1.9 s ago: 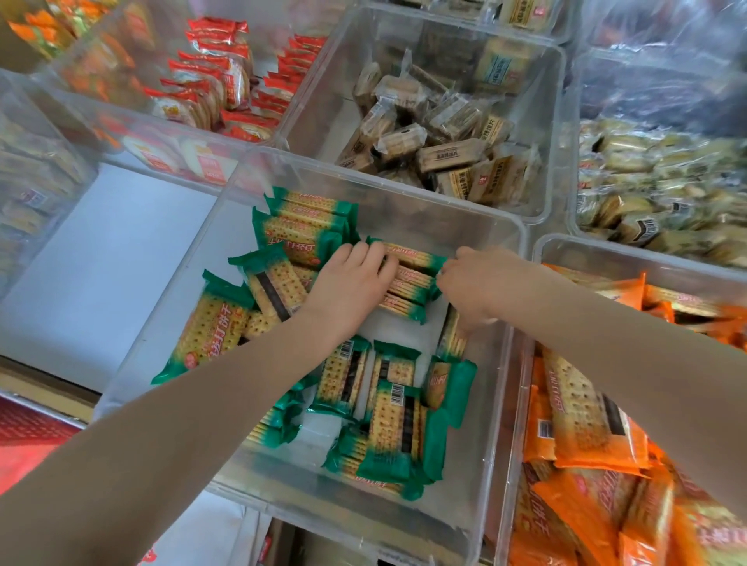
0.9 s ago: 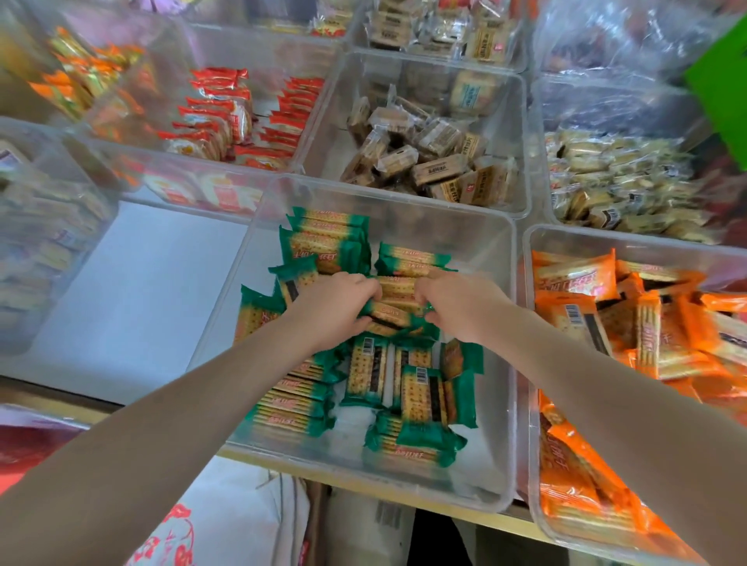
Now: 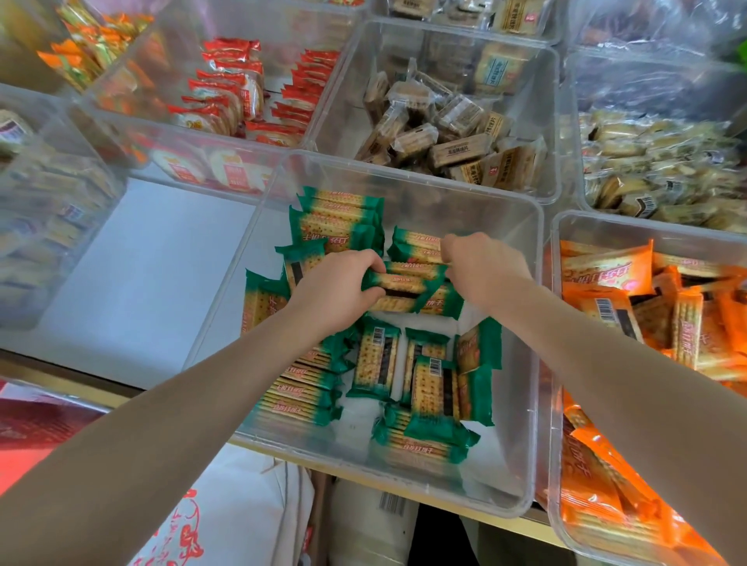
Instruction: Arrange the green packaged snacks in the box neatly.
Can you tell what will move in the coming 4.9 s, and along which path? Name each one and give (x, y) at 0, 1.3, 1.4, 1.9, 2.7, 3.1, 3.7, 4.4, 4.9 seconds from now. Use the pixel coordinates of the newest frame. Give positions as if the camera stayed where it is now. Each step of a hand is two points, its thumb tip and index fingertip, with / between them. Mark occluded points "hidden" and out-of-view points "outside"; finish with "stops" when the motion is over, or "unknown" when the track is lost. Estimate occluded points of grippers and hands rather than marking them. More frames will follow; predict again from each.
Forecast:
green cracker packet: (418, 275) (448, 275) (449, 291) (421, 293) (417, 302) (417, 302) hidden hidden hidden
green cracker packet: (376, 358) (376, 358) (376, 358) (376, 358) (376, 358) (370, 373) (380, 324) (402, 334) (385, 351)
green cracker packet: (433, 394) (433, 394) (433, 394) (433, 394) (433, 394) (434, 391) (453, 285) (412, 319) (392, 336)
green cracker packet: (399, 289) (422, 310) (422, 310) (431, 318) hidden hidden (426, 317) hidden hidden
left hand: (388, 283)/(387, 257) (381, 262)/(399, 237) (393, 280)/(407, 259) (387, 278)/(395, 259) (397, 325)/(408, 317) (372, 352)/(393, 349) (364, 330)/(373, 305) (386, 335)/(395, 288) (376, 371)/(373, 301)
right hand: (455, 263)/(448, 254) (469, 264)/(460, 249) (471, 278)/(459, 264) (456, 297)/(446, 288) (427, 348)/(434, 342) (446, 394)/(412, 363) (454, 295)/(463, 278) (424, 268)/(408, 302) (401, 359)/(387, 317)

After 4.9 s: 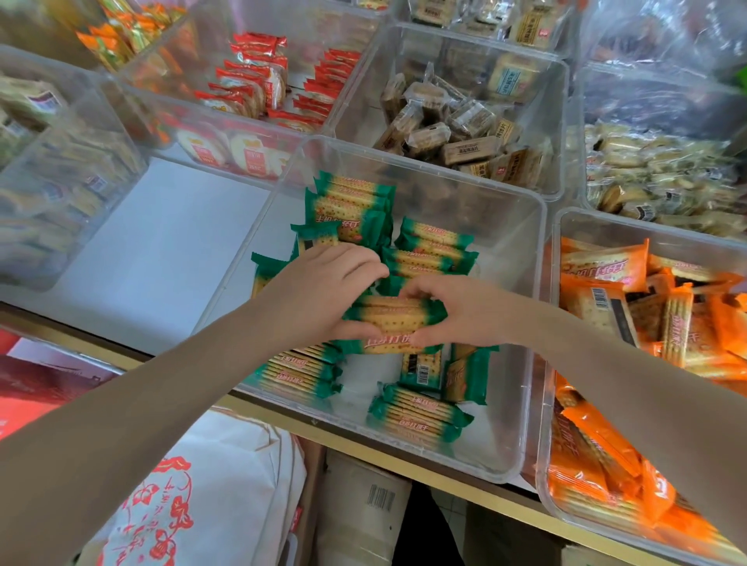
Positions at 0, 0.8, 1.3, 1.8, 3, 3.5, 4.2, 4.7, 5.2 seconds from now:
green cracker packet: (389, 326) (357, 325) (406, 326) (426, 342) (411, 320) (411, 318) (411, 315) hidden hidden
green cracker packet: (397, 308) (362, 302) (412, 309) (429, 326) hidden hidden (413, 299) hidden hidden
green cracker packet: (423, 366) (432, 371) (404, 380) (404, 380) (404, 380) (404, 380) (404, 380) (404, 380) (406, 389)
green cracker packet: (479, 326) (479, 326) (464, 326) (464, 295) (455, 298) (417, 304) (415, 284) hidden hidden
left hand: (379, 342)/(380, 278) (359, 326)/(363, 287) (409, 324)/(411, 291) (416, 340)/(428, 302) (405, 344)/(393, 307) (393, 310)/(434, 268) (389, 320)/(415, 281) (397, 331)/(415, 283) (380, 328)/(398, 297)
right hand: (403, 334)/(392, 296) (426, 340)/(412, 335) (470, 300)/(445, 291) (467, 301)/(479, 276) (462, 296)/(446, 269) (434, 316)/(426, 307) (448, 320)/(450, 305) (419, 344)/(429, 345) (415, 389)/(415, 373)

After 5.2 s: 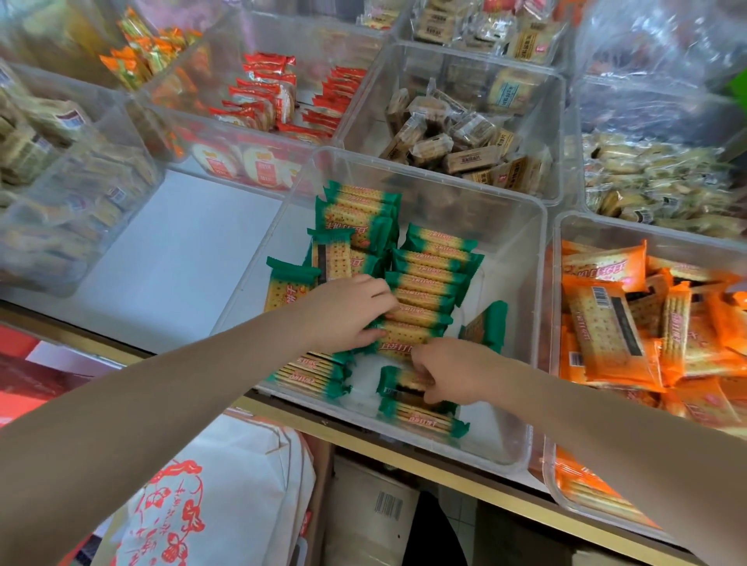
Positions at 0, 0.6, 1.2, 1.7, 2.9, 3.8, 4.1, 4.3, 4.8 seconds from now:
green cracker packet: (414, 386) (405, 379) (420, 346) hidden hidden hidden hidden hidden hidden
green cracker packet: (473, 379) (473, 379) hidden hidden hidden (470, 386) (477, 413) (469, 401) (436, 352)
green cracker packet: (424, 419) (424, 419) (422, 415) (409, 369) (414, 360) (416, 345) hidden hidden hidden
left hand: (388, 329)/(405, 299) (386, 370)/(399, 349) (362, 346)/(377, 330) (382, 366)/(393, 336) (389, 342)/(401, 327) (386, 345)/(401, 316) (373, 331)/(389, 316) (378, 329)/(396, 314) (389, 333)/(392, 328)
right hand: (423, 388)/(422, 373) (433, 346)/(433, 358) (420, 413)/(427, 398) (403, 367)/(409, 359) (439, 379)/(425, 366) (448, 405)/(464, 329) (471, 408)/(467, 349) (461, 428)/(454, 341) (434, 365)/(421, 326)

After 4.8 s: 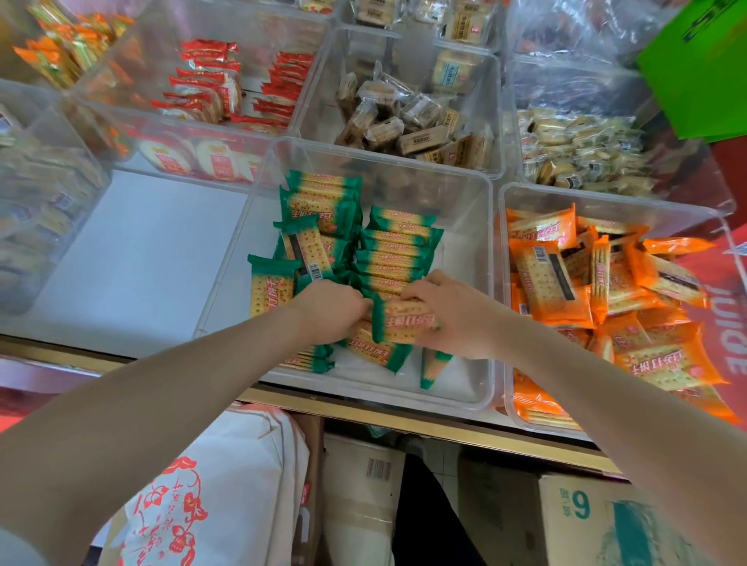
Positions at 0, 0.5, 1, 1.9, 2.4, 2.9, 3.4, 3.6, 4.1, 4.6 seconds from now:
green cracker packet: (409, 320) (396, 346) (383, 336) hidden hidden hidden hidden hidden hidden hidden
green cracker packet: (307, 252) (307, 252) (307, 252) (307, 252) (307, 252) (307, 252) (307, 252) (307, 252) (304, 247) (420, 213)
green cracker packet: (272, 288) (272, 288) (272, 288) (272, 288) (272, 288) (269, 285) (267, 309) (269, 314) (277, 286) (356, 245)
green cracker packet: (435, 365) (435, 365) (438, 366) (395, 339) (378, 338) stops
left hand: (364, 310)/(366, 305) (376, 363)/(387, 326) (362, 342)/(376, 318) (360, 333)/(373, 297) (328, 320)/(351, 289) (343, 293)/(351, 244) (309, 297)/(317, 241) (268, 332)/(282, 276) (289, 281)/(298, 256) (344, 242)/(347, 225)
right hand: (408, 331)/(393, 298) (385, 325)/(398, 330) (429, 355)/(436, 332) (405, 348)/(395, 335) (392, 314)/(421, 289) (414, 240)/(442, 223) (387, 316)/(376, 320) (372, 277)/(385, 257) (296, 267)/(325, 247) (418, 222)/(417, 185)

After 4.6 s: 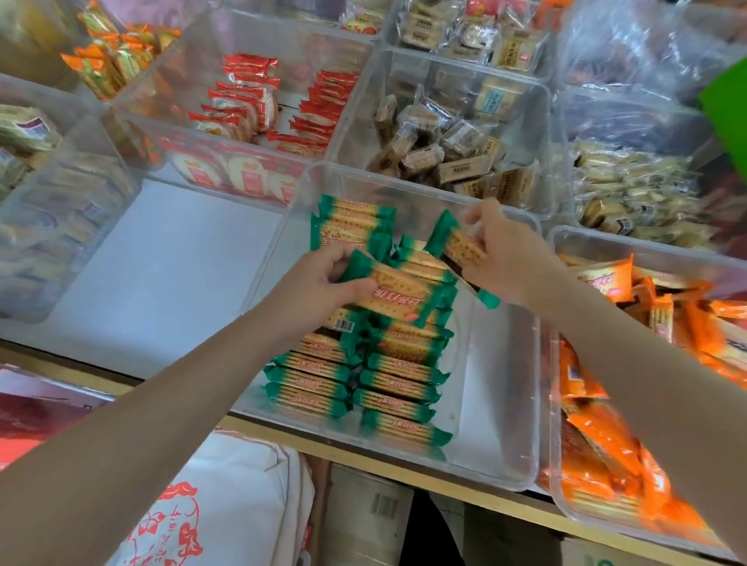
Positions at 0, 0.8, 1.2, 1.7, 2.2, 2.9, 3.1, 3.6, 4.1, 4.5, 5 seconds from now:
green cracker packet: (463, 257) (449, 231) (453, 226) (444, 242) stops
green cracker packet: (393, 292) (437, 261) (442, 247) hidden hidden (438, 259) stops
green cracker packet: (335, 322) (335, 322) (335, 322) (343, 314) (392, 292) (391, 275) (411, 267) (439, 281) (434, 272) (426, 279) (430, 280)
left hand: (379, 283)/(382, 265) (421, 248)/(409, 221) (421, 236)/(408, 214) (332, 347)/(339, 290) (404, 288)/(398, 288) (399, 302)/(394, 254) (417, 264)/(419, 261) (448, 311)/(450, 244) (409, 267)/(416, 237) (424, 411)/(434, 386) (391, 401)/(422, 410)
right hand: (458, 263)/(460, 223) (458, 231)/(448, 221) (446, 240)/(442, 226) (388, 277)/(382, 269) (401, 315)/(389, 288) (442, 256)/(460, 236) (438, 257)/(445, 230) (430, 271)/(417, 256) (442, 270)/(452, 255) (438, 285)/(451, 249) (448, 298)/(449, 295)

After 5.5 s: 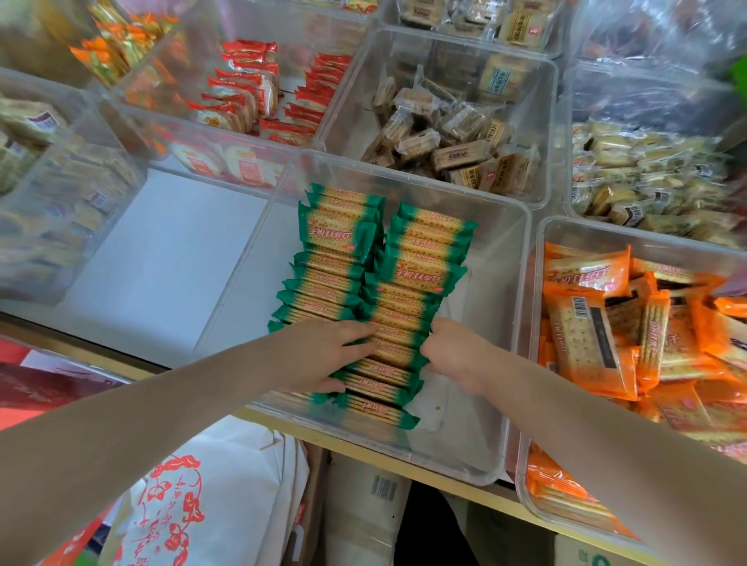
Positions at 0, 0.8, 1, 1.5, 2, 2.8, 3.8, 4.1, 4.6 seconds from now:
green cracker packet: (420, 273) (409, 274) (408, 272) (403, 300) (396, 300) (401, 291) (399, 295) (401, 301) (401, 301)
left hand: (349, 380)/(380, 332) (397, 359)/(401, 306) (400, 355)/(397, 314) (390, 354)/(396, 311) (374, 331)/(385, 312) (380, 312)/(388, 292) (369, 300)/(373, 303) (366, 357)/(376, 291) (316, 376)/(348, 316)
right hand: (427, 348)/(417, 351) (440, 280)/(428, 256) (441, 280)/(428, 255) (425, 303)/(418, 287) (409, 308)/(394, 306) (405, 321)/(410, 310) (420, 308)/(411, 299) (409, 346)/(411, 349) (396, 385)/(388, 377)

